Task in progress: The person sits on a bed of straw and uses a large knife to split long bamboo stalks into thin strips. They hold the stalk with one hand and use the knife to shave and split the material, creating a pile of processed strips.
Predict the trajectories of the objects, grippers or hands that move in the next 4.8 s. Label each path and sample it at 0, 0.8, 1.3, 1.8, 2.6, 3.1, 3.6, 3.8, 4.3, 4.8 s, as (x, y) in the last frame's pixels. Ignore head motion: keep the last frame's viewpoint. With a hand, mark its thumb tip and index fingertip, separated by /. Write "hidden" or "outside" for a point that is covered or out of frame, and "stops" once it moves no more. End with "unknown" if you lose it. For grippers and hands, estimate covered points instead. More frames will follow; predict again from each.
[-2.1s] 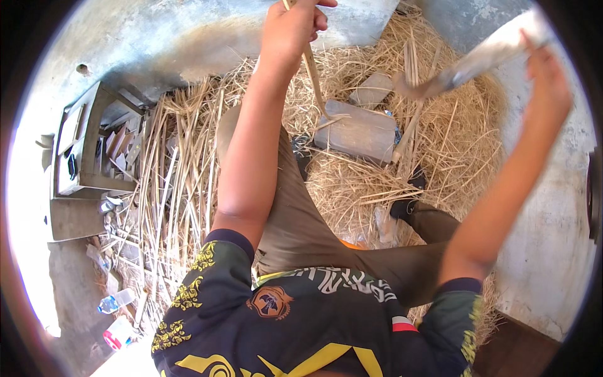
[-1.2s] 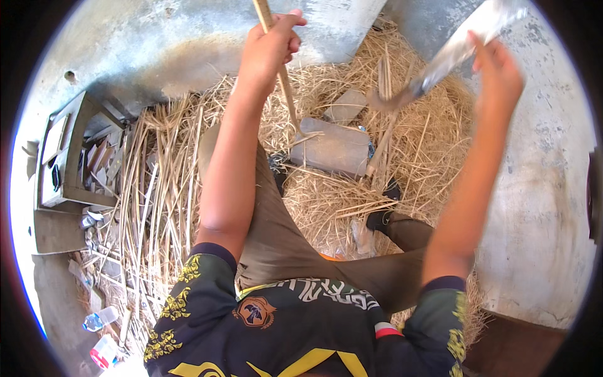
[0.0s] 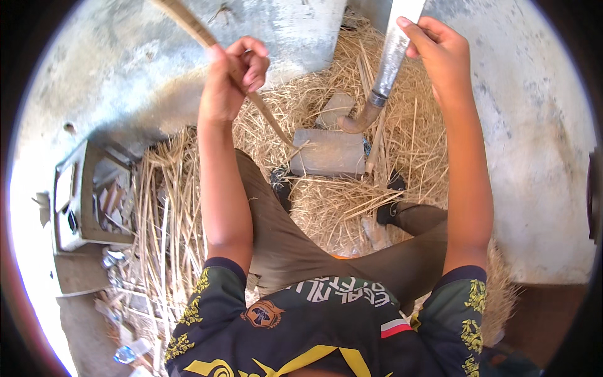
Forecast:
long bamboo stalk: (231, 66) (243, 70) (249, 74) (258, 77) (269, 96) (277, 104) (219, 203) (249, 233) stops
large knife with curved wooden handle: (391, 58) (400, 70) (420, 63) (417, 74) (407, 64) (368, 95) (357, 94) (350, 98) (344, 118) (331, 115)
left hand: (201, 47)/(266, 56) (295, 55)/(288, 58) (296, 55)/(287, 60) (298, 54)/(288, 63) (288, 44)/(283, 55) (314, 50)/(301, 58) (248, 84)/(284, 80) (344, 112)/(338, 78) (353, 117)/(343, 114) (340, 116)/(328, 117)
right hand: (401, 24)/(401, 27) (429, 23)/(433, 26) (455, 13)/(457, 15) (428, 55)/(434, 55) (432, 45)/(442, 51) (379, 66)/(384, 72) (353, 87)/(360, 89) (349, 88)/(355, 91) (381, 246)/(387, 242) (366, 242)/(388, 236)

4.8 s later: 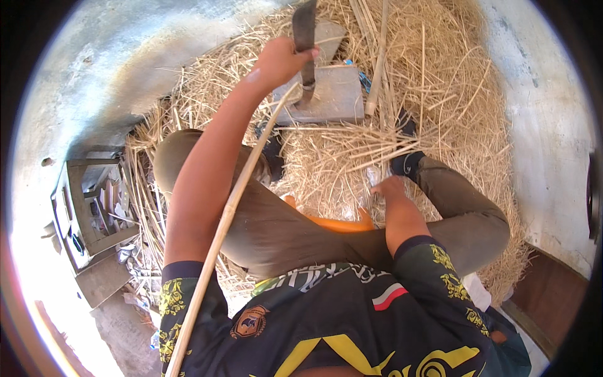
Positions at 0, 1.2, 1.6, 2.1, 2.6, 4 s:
large knife with curved wooden handle: (305, 55) (315, 59) (310, 57) (319, 58) stops
flat pale stone: (378, 179) (468, 32) (400, 83) (328, 18) outside outside
left hand: (317, 55)/(302, 58) (320, 63)/(314, 58) (313, 60)/(307, 55) (323, 64)/(320, 59) (321, 68)/(317, 66) (322, 70)/(313, 68)
right hand: (373, 191)/(397, 182) (449, 72)/(491, 42) (451, 59)/(383, 83) (345, 52)/outside (322, 17)/outside (399, 35)/(442, 8)

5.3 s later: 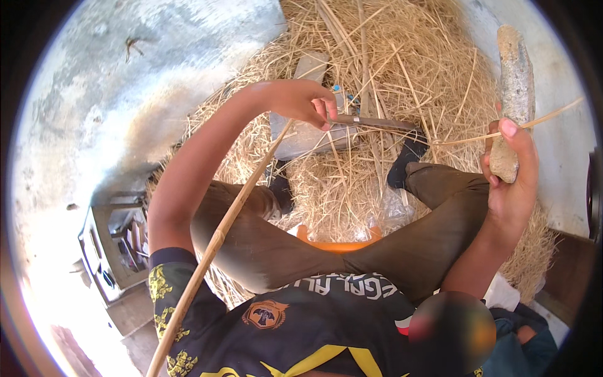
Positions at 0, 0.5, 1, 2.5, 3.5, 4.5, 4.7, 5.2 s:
large knife with curved wooden handle: (363, 122) (382, 122) (383, 124) (358, 104) (356, 117) (317, 107) (326, 98) (310, 86)
flat pale stone: (514, 102) (528, 127) (522, 130) (474, 68) (405, 68) (312, 74) (347, 50) (380, 54)
left hand: (327, 130)/(332, 119) (363, 126)/(366, 119) (358, 131)/(362, 124) (322, 110)/(324, 101) (331, 125)/(336, 121) (324, 106)/(333, 88) (323, 99)/(325, 93) (312, 81)/(306, 75)
right hand: (511, 121)/(501, 122) (529, 143)/(512, 135) (522, 144)/(501, 133) (454, 86)/(471, 76) (397, 101)/(442, 65) (327, 101)/(343, 44) (353, 94)/(376, 46) (377, 87)/(401, 43)

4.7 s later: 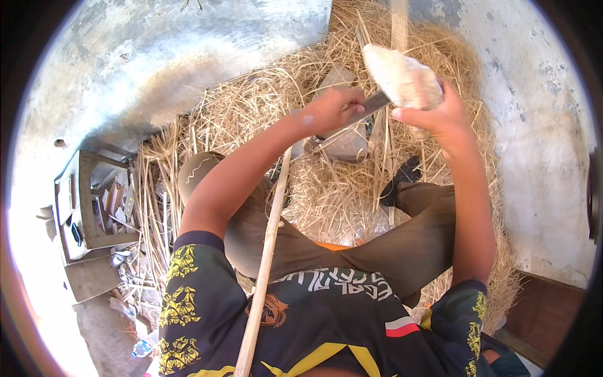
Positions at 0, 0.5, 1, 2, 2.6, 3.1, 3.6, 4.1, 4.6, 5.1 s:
large knife with curved wooden handle: (363, 109) (355, 95) (353, 107) (358, 106) (354, 101) (345, 98) (344, 94) (325, 68) (329, 59) (346, 64)
flat pale stone: (403, 78) (430, 89) (421, 68) (402, 102) (421, 71) (403, 83) (391, 82) (396, 123) (398, 157) (398, 157)
left hand: (361, 110)/(362, 105) (359, 91)/(354, 85) (357, 106)/(351, 101) (358, 110)/(353, 107) (357, 109)/(352, 107) (350, 105)/(346, 99) (351, 104)/(348, 100) (311, 47)/(306, 54) (259, 23)/(261, 18) (250, 42)/(266, 34)
right hand: (402, 111)/(421, 82) (428, 111)/(444, 87) (417, 90)/(441, 77) (399, 117)/(427, 105) (417, 93)/(444, 81) (395, 108)/(423, 94) (388, 101)/(412, 97) (376, 127)/(396, 106) (400, 124)/(413, 115) (443, 109)/(450, 111)

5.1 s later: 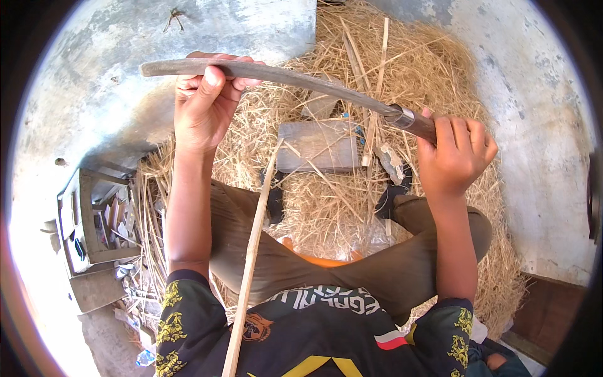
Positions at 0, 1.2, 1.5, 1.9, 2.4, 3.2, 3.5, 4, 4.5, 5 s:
long bamboo stalk: (253, 245) (253, 245) (253, 245) (253, 245) (253, 245) (245, 275) (168, 222) (232, 90) (225, 91) (226, 98)
large knife with curved wooden handle: (306, 83) (327, 72) (370, 68) (353, 73) (346, 76) (372, 113) (409, 102) (336, 127) (319, 141) (367, 128)
left hand: (202, 77)/(218, 65) (213, 40)/(230, 39) (174, 46)/(188, 47) (233, 52)/(249, 53) (225, 51)/(245, 59) (267, 295)/(276, 275) (147, 213)/(182, 229) (222, 53)/(239, 100) (166, 90)/(229, 105) (166, 99)/(231, 109)
right hand: (426, 118)/(433, 120) (438, 129)/(441, 129) (468, 128)/(471, 126) (457, 125)/(461, 120) (417, 124)/(426, 119) (391, 171)/(397, 176) (386, 168)/(393, 181) (324, 184)/(329, 194) (317, 192)/(321, 201) (324, 213)/(342, 224)

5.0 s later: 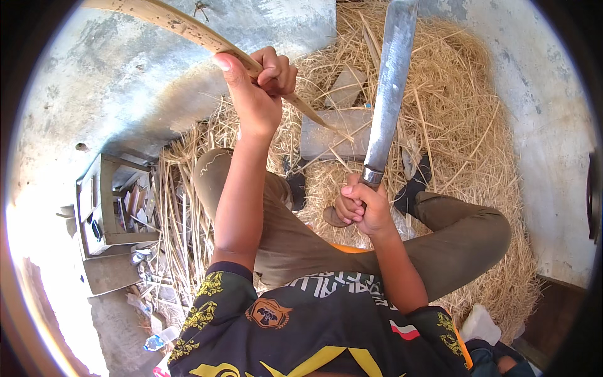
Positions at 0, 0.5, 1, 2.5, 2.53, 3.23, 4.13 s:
long bamboo stalk: (256, 71) (263, 72) (261, 75) (274, 81) (274, 81) (274, 84) (270, 78)
large knife with curved wooden handle: (387, 108) (381, 117) (442, 118) (414, 126) (402, 126) (358, 120) (339, 112)
left hand: (203, 64)/(260, 83) (205, 66)/(265, 85) (200, 71)/(263, 87) (208, 76)/(277, 97) (209, 76)/(278, 97) (198, 81)/(278, 97) (206, 74)/(270, 95)
right hand: (346, 189)/(364, 201) (334, 202)/(348, 212) (356, 188)/(370, 205) (333, 219)/(349, 227) (334, 213)/(349, 224) (345, 190)/(348, 198) (350, 184)/(353, 186)

